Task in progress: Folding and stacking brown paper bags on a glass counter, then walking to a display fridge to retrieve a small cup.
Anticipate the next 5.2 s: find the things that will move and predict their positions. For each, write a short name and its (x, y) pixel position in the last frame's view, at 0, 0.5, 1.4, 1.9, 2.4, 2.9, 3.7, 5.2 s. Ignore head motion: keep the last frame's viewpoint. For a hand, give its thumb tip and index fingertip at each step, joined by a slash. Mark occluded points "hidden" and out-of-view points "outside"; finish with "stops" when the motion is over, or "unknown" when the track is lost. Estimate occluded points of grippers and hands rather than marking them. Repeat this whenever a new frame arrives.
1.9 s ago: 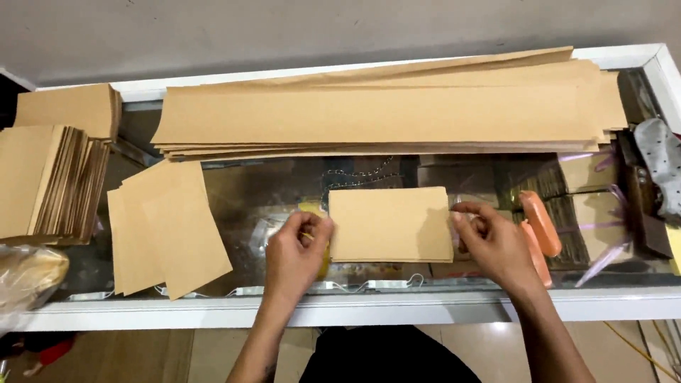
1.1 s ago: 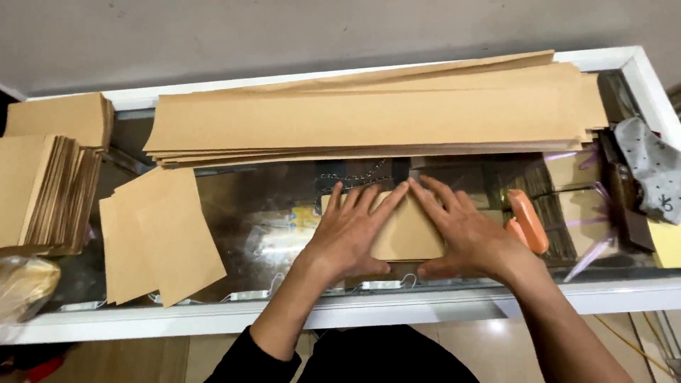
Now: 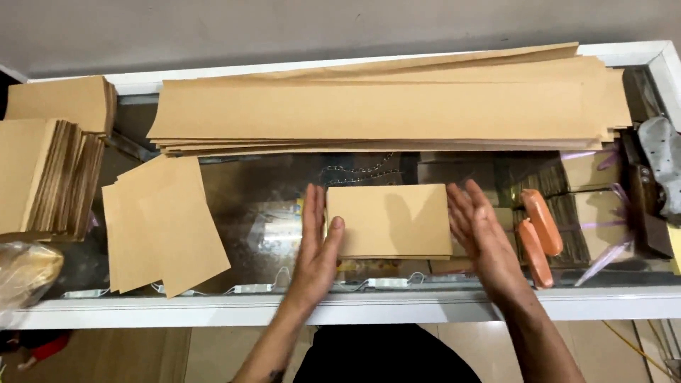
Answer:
flat brown paper bag: (183, 226) (183, 226) (183, 226) (183, 226) (183, 226) (183, 226) (141, 226) (390, 215)
left hand: (343, 223)/(309, 183) (383, 276)/(384, 218) (377, 267)/(382, 209) (379, 273)/(384, 201) (332, 220)/(312, 194) (301, 221)/(286, 191) (169, 279)/(168, 272) (333, 224)/(324, 233)
right hand: (478, 217)/(469, 182) (419, 274)/(404, 209) (416, 268)/(395, 200) (417, 270)/(397, 196) (486, 208)/(464, 184) (490, 209)/(482, 176) (226, 245)/(219, 230) (448, 212)/(453, 218)

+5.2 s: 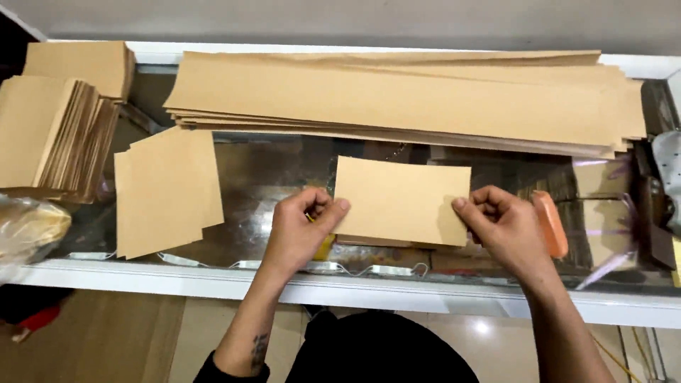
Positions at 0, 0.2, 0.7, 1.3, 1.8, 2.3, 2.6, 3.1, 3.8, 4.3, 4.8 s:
flat brown paper bag: hidden hidden hidden hidden (170, 190) (172, 191) (171, 192) (248, 192) (398, 194) (398, 210) (398, 214)
left hand: (343, 206)/(334, 214) (350, 214)/(337, 226) (352, 218)/(338, 229) (336, 216)/(318, 228) (187, 238)/(170, 209) (183, 243)/(171, 219) (175, 242)/(180, 235) (228, 236)/(228, 206) (327, 198)/(328, 207) (344, 220)/(333, 232) (345, 225)/(334, 237)
right hand: (458, 203)/(462, 211) (457, 207)/(462, 217) (452, 211)/(460, 223) (452, 209)/(467, 208) (399, 188)/(401, 185) (208, 232)/(212, 234) (209, 225)/(212, 229) (307, 190)/(313, 212) (456, 188)/(455, 199) (444, 206)/(459, 221) (442, 206)/(457, 221)

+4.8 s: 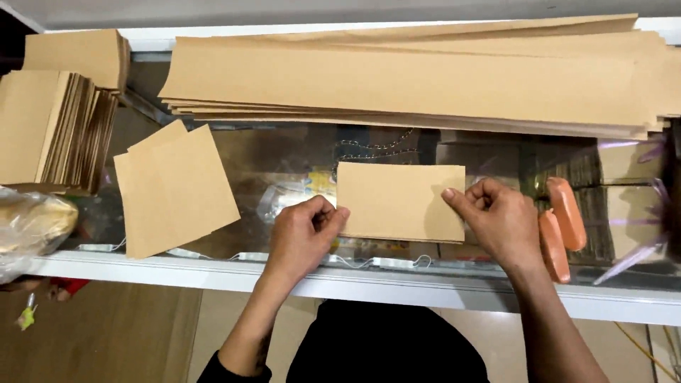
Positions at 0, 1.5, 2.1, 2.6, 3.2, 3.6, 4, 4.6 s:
flat brown paper bag: (401, 202) (415, 200) (415, 200) (415, 200) hidden hidden hidden hidden
flat brown paper bag: (194, 184) (198, 190) (181, 188) (255, 205) (393, 192) (396, 202) stops
left hand: (343, 215)/(332, 228) (196, 237)/(186, 208) (167, 233)/(158, 205) (176, 222)/(178, 230) (332, 197)/(316, 214) (341, 206)/(322, 222) stops
right hand: (447, 194)/(464, 209) (227, 210)/(235, 201) (205, 212)/(215, 201) (295, 198)/(297, 189) (446, 192)/(461, 217) (449, 200)/(466, 223) stops

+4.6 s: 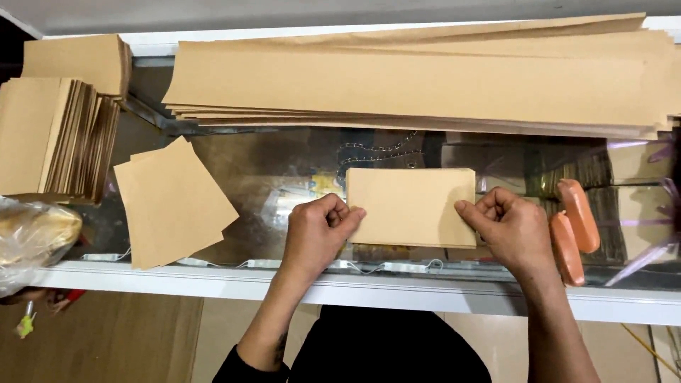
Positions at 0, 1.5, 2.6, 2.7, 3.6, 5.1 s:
flat brown paper bag: (411, 206) (338, 208) hidden hidden hidden hidden
flat brown paper bag: (189, 193) (131, 190) (364, 198) (389, 195) (412, 207) (383, 215)
left hand: (361, 213)/(340, 226) (147, 238)/(149, 233) (296, 209)/(293, 218) (323, 205)/(317, 219) (356, 214)/(345, 227) (193, 251)/(187, 223)
right hand: (460, 205)/(480, 224) (212, 228)/(213, 227) (433, 194)/(434, 200) (456, 197)/(461, 205) (466, 211)/(479, 223) (239, 218)/(244, 219)

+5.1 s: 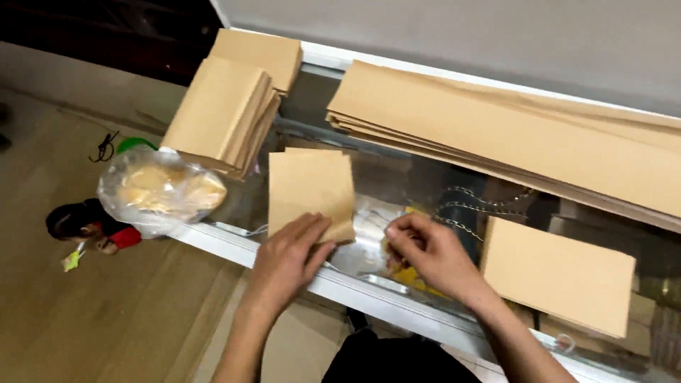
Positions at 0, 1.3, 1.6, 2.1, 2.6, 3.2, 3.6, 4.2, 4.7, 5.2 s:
flat brown paper bag: (316, 197) (525, 252) (567, 268) (551, 271) (550, 272) (562, 275) (562, 275) (562, 275) (562, 275) hidden
flat brown paper bag: hidden (310, 204) (310, 204) (310, 204) (310, 204) (310, 204) (309, 204) (348, 215) (424, 245) (554, 267)
left hand: (333, 250)/(330, 222) (465, 232)/(461, 241) (506, 248)/(490, 258) (496, 253)/(482, 258) (497, 257)/(479, 260) (418, 238)/(408, 232) (332, 258)/(323, 212) (295, 232)/(290, 225) (363, 224)/(361, 223) (491, 254)/(470, 254)
right hand: (391, 234)/(387, 235) (592, 265)/(597, 278) (629, 280)/(643, 309) (608, 286)/(616, 306) (606, 288)/(620, 308) (658, 273)/(662, 283) (523, 244)/(521, 243) (410, 242)/(431, 182) (490, 254)/(495, 267) (617, 289)/(625, 306)

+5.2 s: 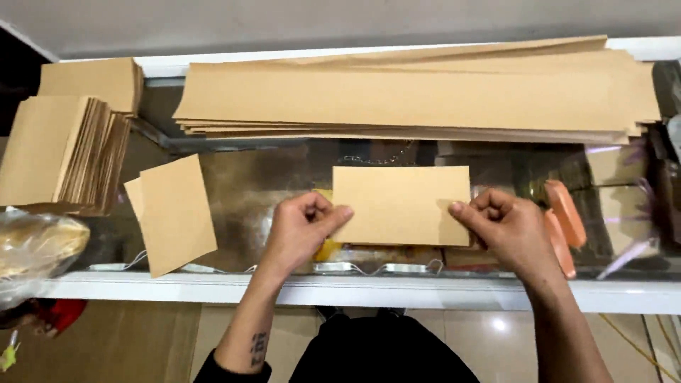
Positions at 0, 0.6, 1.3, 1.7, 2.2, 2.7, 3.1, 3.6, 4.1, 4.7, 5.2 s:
flat brown paper bag: (401, 205) (411, 208) (410, 209) (410, 210) (416, 209) (416, 209) (416, 209) (416, 209) (416, 209) hidden hidden
flat brown paper bag: (179, 214) (179, 214) (179, 214) (179, 214) (179, 214) (171, 217) (168, 218) (256, 209) (333, 200) (392, 192) (409, 210)
flat brown paper bag: (143, 211) (143, 211) (143, 211) (143, 211) (143, 211) (170, 223) (181, 229) (264, 236) (231, 205) stops
left hand: (346, 212)/(331, 218) (362, 216)/(348, 223) (364, 218)/(348, 224) (363, 216)/(343, 227) (218, 239)/(208, 240) (194, 263)/(185, 238) (131, 252)/(133, 243) (184, 225)/(180, 217) (200, 211)/(154, 192) (337, 188)/(315, 213) (363, 210)/(339, 226)
right hand: (454, 208)/(466, 220) (460, 211)/(473, 227) (459, 213)/(474, 227) (461, 209)/(477, 220) (402, 205)/(404, 209) (265, 244)/(271, 245) (264, 243)/(264, 226) (319, 203)/(327, 202) (395, 180)/(397, 172) (457, 196)/(459, 202) (466, 209)/(474, 228)

